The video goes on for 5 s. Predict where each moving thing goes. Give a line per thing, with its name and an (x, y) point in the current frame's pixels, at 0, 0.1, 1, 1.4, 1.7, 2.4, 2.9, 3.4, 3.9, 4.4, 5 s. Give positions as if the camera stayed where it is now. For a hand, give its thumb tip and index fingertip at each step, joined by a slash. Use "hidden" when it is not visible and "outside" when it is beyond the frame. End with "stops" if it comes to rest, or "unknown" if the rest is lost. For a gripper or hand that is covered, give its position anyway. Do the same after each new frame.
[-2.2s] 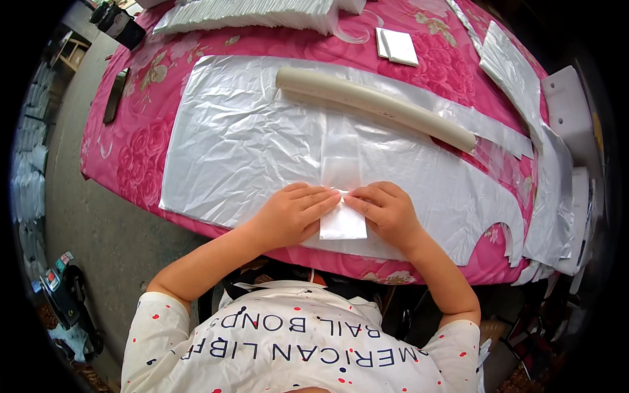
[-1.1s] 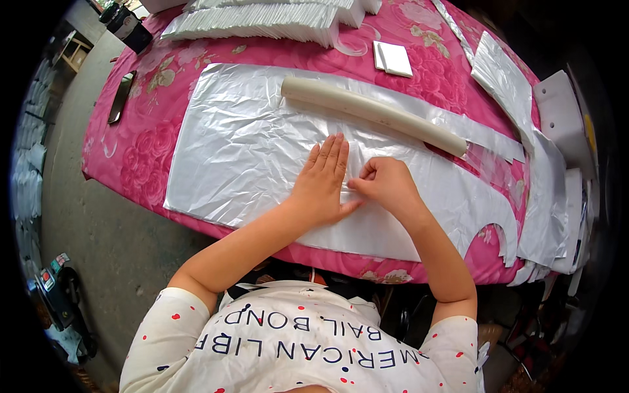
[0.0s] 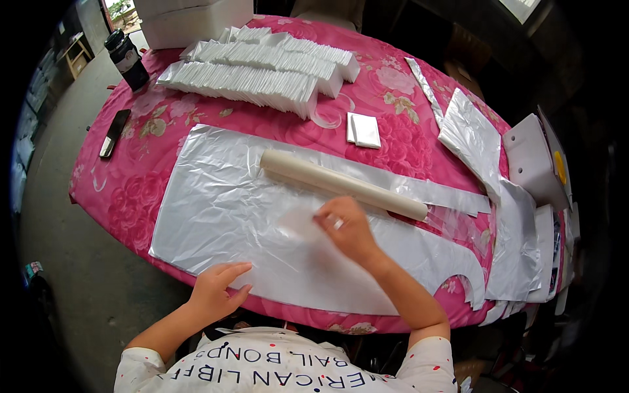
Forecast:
beige plastic pipe: (346, 184) (346, 184) (340, 245) (364, 258) (364, 261) (372, 264) stops
white plastic bag: (303, 222) (356, 155) (382, 141) stops
white plastic bag: (285, 221) (285, 221) (285, 221) (285, 221) (367, 252) (340, 241) (323, 246) (328, 245) (324, 216) (335, 219) (326, 219)
left hand: (248, 288)/(249, 269) (261, 272)/(264, 250) (339, 296)/(349, 254) (361, 310)/(373, 279) (362, 309)/(374, 279) (376, 310)/(390, 280) (253, 237)/(254, 236) (297, 249)/(313, 229) (352, 267)/(360, 238) (354, 267)/(361, 238) (357, 271)/(364, 240)
right hand: (317, 220)/(321, 215) (368, 154)/(367, 158) (356, 304)/(363, 274) (461, 268)/(472, 254) (475, 270)/(482, 264) (451, 289)/(457, 293) (355, 330)/(370, 323) (337, 334)/(344, 333) (366, 292)/(363, 301) (428, 182)/(422, 176) (247, 191)/(246, 177)

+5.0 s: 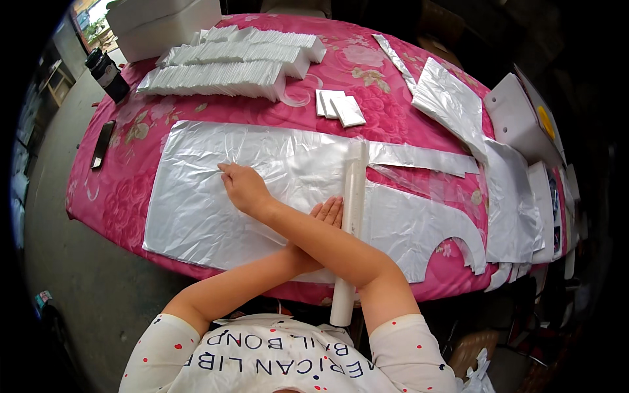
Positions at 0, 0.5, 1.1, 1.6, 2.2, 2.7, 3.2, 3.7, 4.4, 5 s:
beige plastic pipe: (352, 228) (352, 228) (258, 214) (176, 206) (184, 199) (253, 218) (250, 260) (240, 289) (300, 238) (300, 233)
white plastic bag: (300, 192) (287, 191) (256, 207) (177, 196) (186, 184) (259, 206) (259, 244) (328, 208) (305, 212) (299, 209)
left hand: (340, 241)/(341, 209) (326, 148)/(333, 150) (181, 161)/(206, 160) (170, 273)/(156, 251) (170, 295)/(214, 265) (225, 285)/(237, 280) (215, 308)/(234, 310) (196, 335)/(213, 327) (270, 257)/(279, 235) (297, 307)/(301, 266)
right hand: (221, 177)/(220, 165) (358, 230)/(361, 206) (213, 299)/(192, 270) (171, 220)/(160, 195) (170, 172)/(177, 152) (255, 171)/(269, 158) (301, 183)/(302, 191) (382, 148)/(381, 153) (340, 150)/(340, 155) (315, 236)/(311, 215)

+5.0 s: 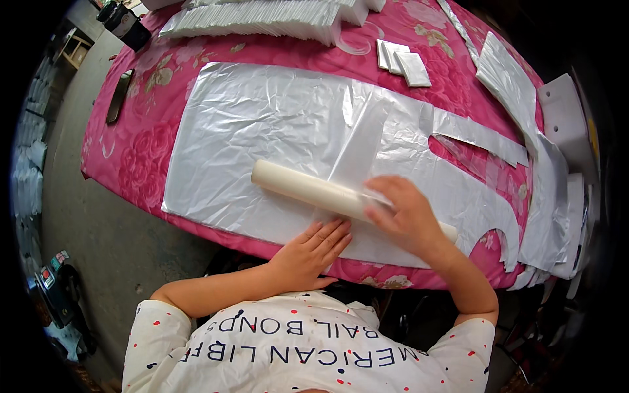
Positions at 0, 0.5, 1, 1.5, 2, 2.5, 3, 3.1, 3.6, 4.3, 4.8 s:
beige plastic pipe: (354, 202) (387, 106) stops
white plastic bag: (352, 172) (346, 177) (343, 188) (345, 204) (354, 166) (359, 168) (360, 169) (356, 184) (352, 177) (356, 171) (365, 176)
left hand: (334, 281)/(345, 236) (328, 271)/(349, 241) (303, 266)/(322, 254) (318, 243)/(339, 211) (336, 198)/(337, 158) (345, 218)/(351, 178) (336, 201)/(352, 182) (335, 220)/(354, 204) (339, 196)/(331, 157) (340, 185)/(333, 138) (372, 215)/(362, 153)
right hand: (371, 208)/(370, 183) (394, 121)/(390, 97) (354, 238)/(330, 218) (360, 227)/(349, 211) (364, 183)/(365, 196) (370, 191)/(378, 166) (378, 186)/(364, 167) (376, 202)/(358, 189) (368, 188)/(366, 192) (369, 177)/(369, 189) (363, 188)/(372, 189)

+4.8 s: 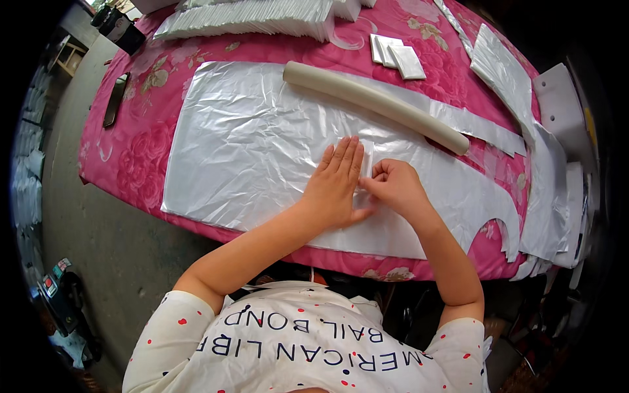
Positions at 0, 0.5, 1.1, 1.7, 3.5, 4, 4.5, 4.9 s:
beige plastic pipe: (380, 101) (380, 101) (380, 101) (373, 106) (409, 197) (406, 198) stops
white plastic bag: (362, 169) (344, 170) (287, 221) (420, 68) stops
white plastic bag: (300, 152) (300, 152) (300, 152) (300, 152) (350, 180) (375, 171) (374, 165) (367, 159)
left hand: (371, 207)/(358, 146) (278, 247)/(288, 247) (266, 242)/(265, 226) (280, 239)/(287, 215) (234, 159)/(237, 152) (382, 206)/(395, 174) stops
right hand: (361, 180)/(369, 181) (306, 174)/(315, 136) (311, 202)/(305, 195) (414, 105)/(421, 89) (397, 276)/(414, 264) (379, 286)/(387, 280) (416, 136)/(404, 152) (514, 121)/(512, 108)

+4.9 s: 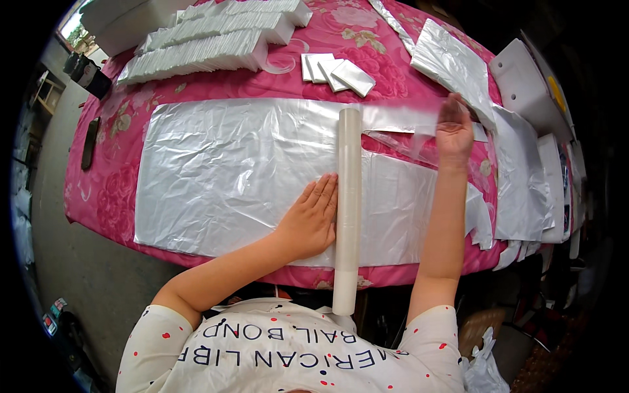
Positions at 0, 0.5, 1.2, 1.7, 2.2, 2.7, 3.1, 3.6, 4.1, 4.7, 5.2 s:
beige plastic pipe: (349, 208) (349, 208) (350, 212) (341, 213) (205, 198) (168, 189) (176, 199) (233, 136) (245, 174) (256, 172) (249, 239)
white plastic bag: (300, 177) (286, 174) (267, 175) (280, 184) (147, 210) (143, 184) (142, 192) (177, 155) (181, 180) (226, 156) (236, 221)
left hand: (331, 222)/(336, 186) (336, 223)/(339, 186) (326, 174)/(330, 140) (310, 114)/(323, 122) (116, 215)/(132, 204) (179, 265)/(151, 240) (163, 286)/(199, 254) (229, 241)/(212, 213) (239, 273)/(248, 247) (233, 237)/(244, 231) (214, 285)/(234, 296)
right hand: (466, 110)/(461, 97) (309, 92)/(295, 76) (313, 214)/(315, 175) (333, 242)/(333, 201) (201, 234)/(190, 207) (147, 201)/(139, 173) (145, 177)/(158, 155) (180, 180)/(201, 152) (206, 168)/(218, 139) (222, 188)/(239, 161) (314, 140)/(311, 145)

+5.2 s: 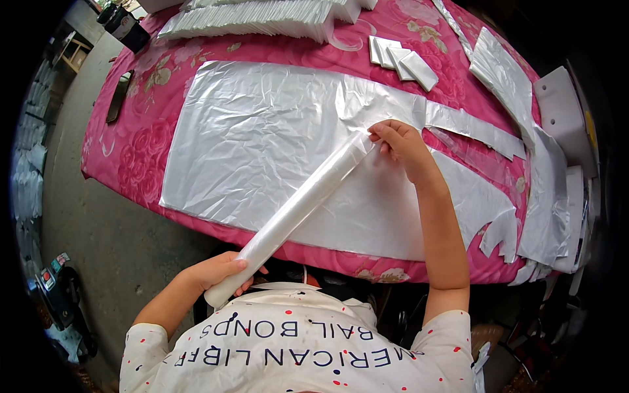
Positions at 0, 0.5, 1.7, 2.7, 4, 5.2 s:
beige plastic pipe: (290, 216) (286, 228) (352, 181) (367, 212) (359, 106) (359, 106)
white plastic bag: (310, 196) (328, 186) (350, 157) (349, 179) (345, 201) (356, 164)
left hand: (248, 262)/(264, 274) (242, 279)/(257, 276) (319, 272)/(338, 221) (317, 267)/(347, 246) (324, 229)/(343, 201) (333, 195)/(349, 172)
right hand: (379, 124)/(372, 129) (397, 123)/(396, 128) (393, 91)/(392, 95) (394, 223)/(385, 197) (362, 219)/(354, 205) (370, 187)/(360, 160)

